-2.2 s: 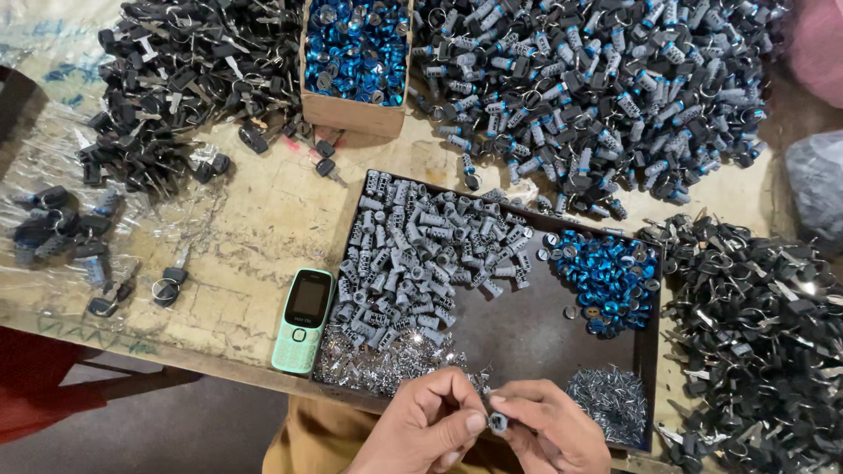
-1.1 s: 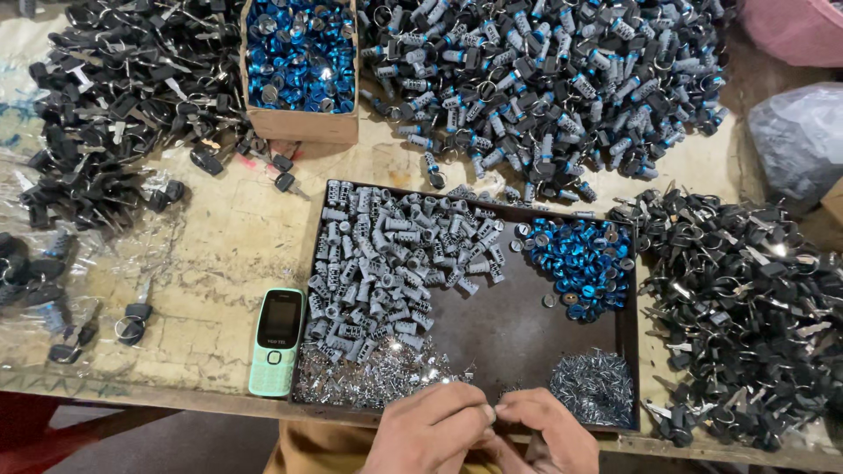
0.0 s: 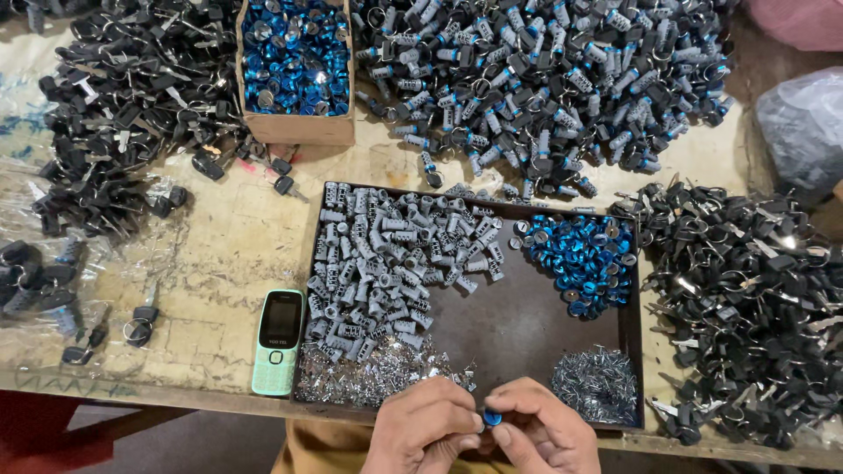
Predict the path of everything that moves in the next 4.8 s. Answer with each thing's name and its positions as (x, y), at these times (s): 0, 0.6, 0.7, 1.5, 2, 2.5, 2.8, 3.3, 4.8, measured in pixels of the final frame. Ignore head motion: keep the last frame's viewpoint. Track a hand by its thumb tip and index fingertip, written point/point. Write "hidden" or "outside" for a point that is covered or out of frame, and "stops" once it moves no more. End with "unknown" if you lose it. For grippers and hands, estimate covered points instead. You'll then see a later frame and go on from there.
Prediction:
grey lock cylinder: (482, 423) (480, 455) (477, 449) (455, 402) (456, 396) (451, 399) (448, 400) hidden hidden
blue metal lock cap: (491, 417) (483, 413) (481, 412) (471, 406) (474, 399) (468, 402) (464, 405) (464, 409) (454, 423)
black-headed keys on a ring: hidden hidden hidden hidden (603, 391) (519, 396) (519, 391) (502, 416) (474, 419)
left hand: (485, 437)/(470, 425) (481, 438)/(487, 397) (487, 436)/(491, 417) (476, 413)/(466, 394) (470, 399)/(473, 389) (462, 402)/(469, 394) (464, 412)/(466, 394) (458, 416)/(463, 387) (458, 428)/(453, 405)
right hand: (501, 429)/(494, 404) (482, 457)/(481, 420) (482, 450)/(487, 412) (700, 352)/(711, 343) (620, 383)/(624, 360) (529, 397)/(519, 371) (526, 398)/(520, 369) (502, 414)/(504, 400) (471, 415)/(452, 372)

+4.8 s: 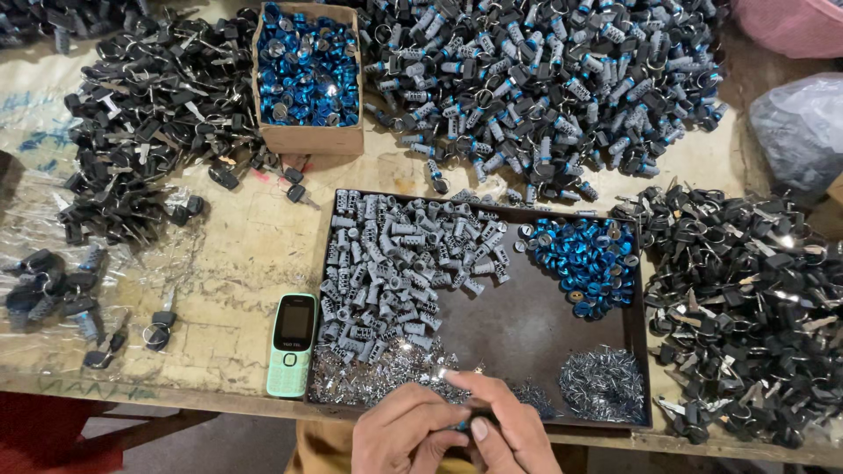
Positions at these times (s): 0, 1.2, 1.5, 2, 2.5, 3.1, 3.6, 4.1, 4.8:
blue metal lock cap: (462, 425) (468, 424) (476, 443) hidden hidden hidden hidden hidden hidden
black-headed keys on a ring: (482, 423) (517, 423) hidden hidden hidden hidden hidden hidden hidden
left hand: (467, 430)/(461, 407) (465, 424)/(473, 414) (456, 444)/(465, 424) (440, 416)/(422, 375) (426, 389)/(419, 381) (420, 400)/(418, 394) (457, 437)/(445, 430) (461, 451)/(450, 448) (455, 431)/(448, 433)
right hand: (479, 418)/(459, 377) (493, 426)/(496, 380) (478, 442)/(472, 394) (480, 437)/(480, 434) (452, 394)/(441, 373) (462, 387)/(450, 363) (459, 426)/(466, 421) (490, 440)/(496, 420) (553, 366)/(549, 354)

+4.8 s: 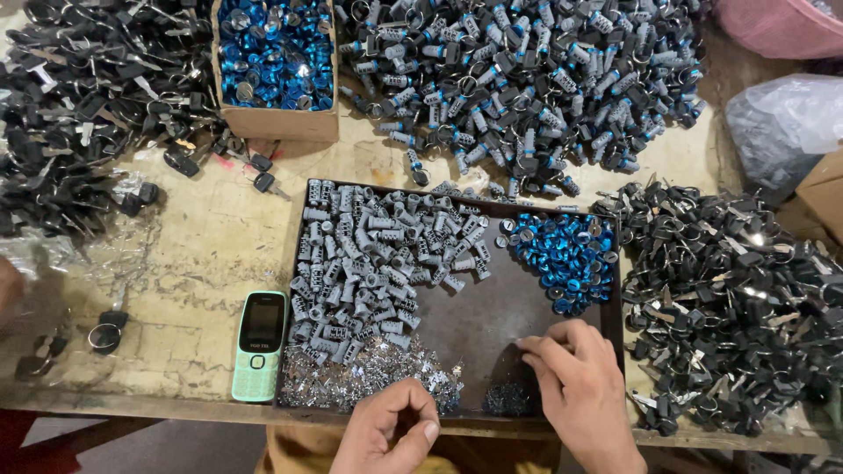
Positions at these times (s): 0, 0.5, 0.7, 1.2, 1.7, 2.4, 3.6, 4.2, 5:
left hand: (432, 426)/(424, 429) (432, 428)/(422, 429) (431, 429)/(423, 429) (466, 421)/(456, 424) (464, 419)/(458, 425) (466, 415)/(458, 418) (461, 442)/(456, 439) (477, 419)/(472, 423) (482, 427)/(475, 425)
right hand: (531, 359)/(527, 348) (516, 370)/(510, 357) (511, 361)/(508, 351) (487, 420)/(490, 417) (479, 421)/(486, 409) (485, 415)/(483, 403) (621, 380)/(620, 393) (489, 422)/(501, 424) (494, 433)/(505, 419)

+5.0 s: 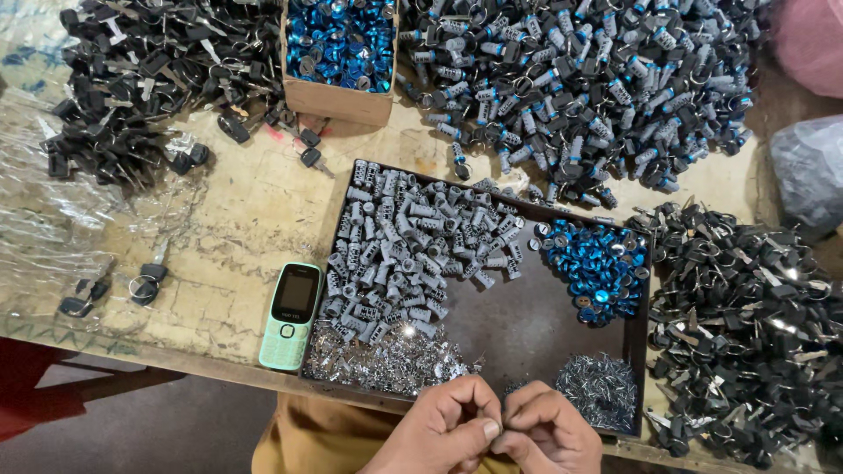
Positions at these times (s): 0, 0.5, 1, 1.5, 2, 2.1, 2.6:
grey lock cylinder: hidden hidden (484, 388) (485, 412) (473, 424) stops
left hand: (495, 426)/(488, 424) (460, 406)/(451, 407) (464, 402)/(455, 402) (469, 406)/(457, 410) (463, 426)/(442, 418) (462, 425)/(441, 418) (461, 424)/(449, 416)
right hand: (503, 434)/(515, 422) (453, 323)/(461, 300) (491, 396)/(499, 377) (491, 411)/(483, 390) (483, 419)/(476, 397) stops

